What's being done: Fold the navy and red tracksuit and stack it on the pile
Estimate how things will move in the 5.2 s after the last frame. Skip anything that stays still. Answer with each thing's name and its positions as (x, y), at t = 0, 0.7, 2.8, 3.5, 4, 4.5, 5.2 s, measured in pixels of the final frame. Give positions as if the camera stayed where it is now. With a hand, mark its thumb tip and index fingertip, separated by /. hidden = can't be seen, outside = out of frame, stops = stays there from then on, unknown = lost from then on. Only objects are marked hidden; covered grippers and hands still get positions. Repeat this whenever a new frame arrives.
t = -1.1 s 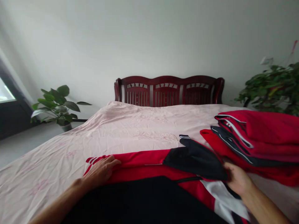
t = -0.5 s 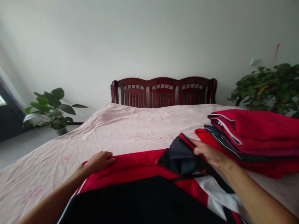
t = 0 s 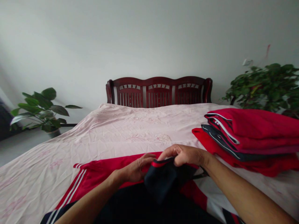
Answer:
navy and red tracksuit jacket: (145, 194) (152, 190) (144, 195) (135, 206) (138, 212) (141, 207) (140, 206)
left hand: (150, 175)/(160, 166) (122, 144)/(121, 144) (82, 166)/(77, 172) (85, 166)/(82, 166) (82, 171)/(78, 169) (80, 172)/(84, 162) (103, 178)/(107, 162)
right hand: (179, 167)/(158, 164) (182, 155)/(178, 158) (186, 151)/(179, 147) (170, 175)/(156, 170) (176, 180)/(161, 178) (176, 172)/(164, 171) (167, 164)/(168, 153)

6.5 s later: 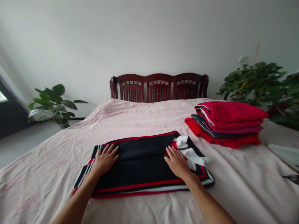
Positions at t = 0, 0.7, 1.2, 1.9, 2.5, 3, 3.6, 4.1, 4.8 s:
left hand: (117, 155)/(118, 146) (116, 154)/(118, 147) (116, 155)/(117, 147) (116, 154)/(117, 147) (115, 154)/(116, 147) (115, 153)/(117, 147) (214, 209)/(213, 185) (219, 212)/(215, 191) (214, 212)/(213, 188)
right hand: (166, 157)/(166, 148) (169, 156)/(167, 149) (191, 150)/(191, 149) (192, 151)/(193, 151) (206, 151)/(203, 149) (207, 160)/(206, 162) (203, 155)/(201, 157) (196, 143)/(193, 144) (184, 139)/(186, 141)

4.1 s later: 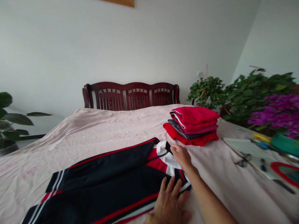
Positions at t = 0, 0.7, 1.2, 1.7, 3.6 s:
left hand: (196, 216)/(191, 192) (193, 216)/(190, 190) (137, 190)/(143, 184) (86, 186)/(88, 173) (45, 185)/(51, 189)
right hand: (172, 147)/(171, 148) (163, 144)/(165, 145) (147, 163)/(147, 153) (146, 168)/(146, 159) (147, 168)/(146, 159)

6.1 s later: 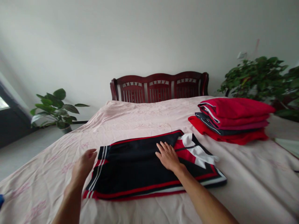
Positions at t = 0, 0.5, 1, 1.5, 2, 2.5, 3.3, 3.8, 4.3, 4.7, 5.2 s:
navy and red tracksuit jacket: (149, 165) (149, 165) (149, 165) (149, 165) (149, 165) (149, 165) (152, 165) (153, 164) (153, 165) (153, 164) (154, 160)
left hand: (97, 152)/(96, 151) (120, 160)/(118, 151) (120, 160)/(119, 151) (120, 160)/(118, 152) (119, 160)/(118, 152) (118, 161)/(117, 152) (118, 160)/(117, 152) (118, 160)/(117, 152) (135, 157)/(135, 151) (211, 165)/(204, 153) (219, 174)/(219, 165)
right hand: (157, 152)/(157, 144) (158, 151)/(161, 143) (159, 151)/(161, 144) (160, 151)/(162, 144) (171, 147)/(175, 141) (182, 152)/(180, 143) (206, 153)/(209, 156) (213, 151)/(207, 147) (209, 153)/(208, 156) (210, 152)/(210, 155) unknown

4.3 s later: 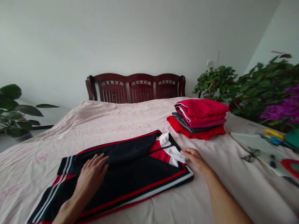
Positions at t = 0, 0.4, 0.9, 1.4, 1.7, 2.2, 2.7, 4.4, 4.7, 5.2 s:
navy and red tracksuit jacket: (121, 174) (122, 172) (125, 166) (124, 167) (122, 170) (120, 173) (120, 173) hidden (118, 173) (118, 173)
left hand: (107, 165)/(108, 157) (181, 162)/(176, 151) (188, 170)/(188, 161) (188, 172)/(192, 168) (190, 181)/(192, 170) (128, 174)/(136, 163) (92, 173)/(95, 162) unknown

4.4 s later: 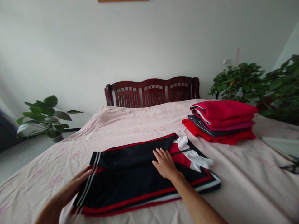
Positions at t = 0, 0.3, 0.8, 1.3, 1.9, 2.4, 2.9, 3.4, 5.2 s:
navy and red tracksuit jacket: hidden (143, 172) (143, 171) (155, 170) (169, 169) (172, 169) (172, 167) (172, 169) (187, 165)
right hand: (154, 161)/(153, 151) (155, 160)/(154, 151) (113, 162)/(115, 153) (115, 158)/(117, 150) (165, 153)/(164, 151) (163, 141)/(160, 134) (137, 149)/(135, 145) (147, 154)/(148, 142) (195, 141)/(189, 141)

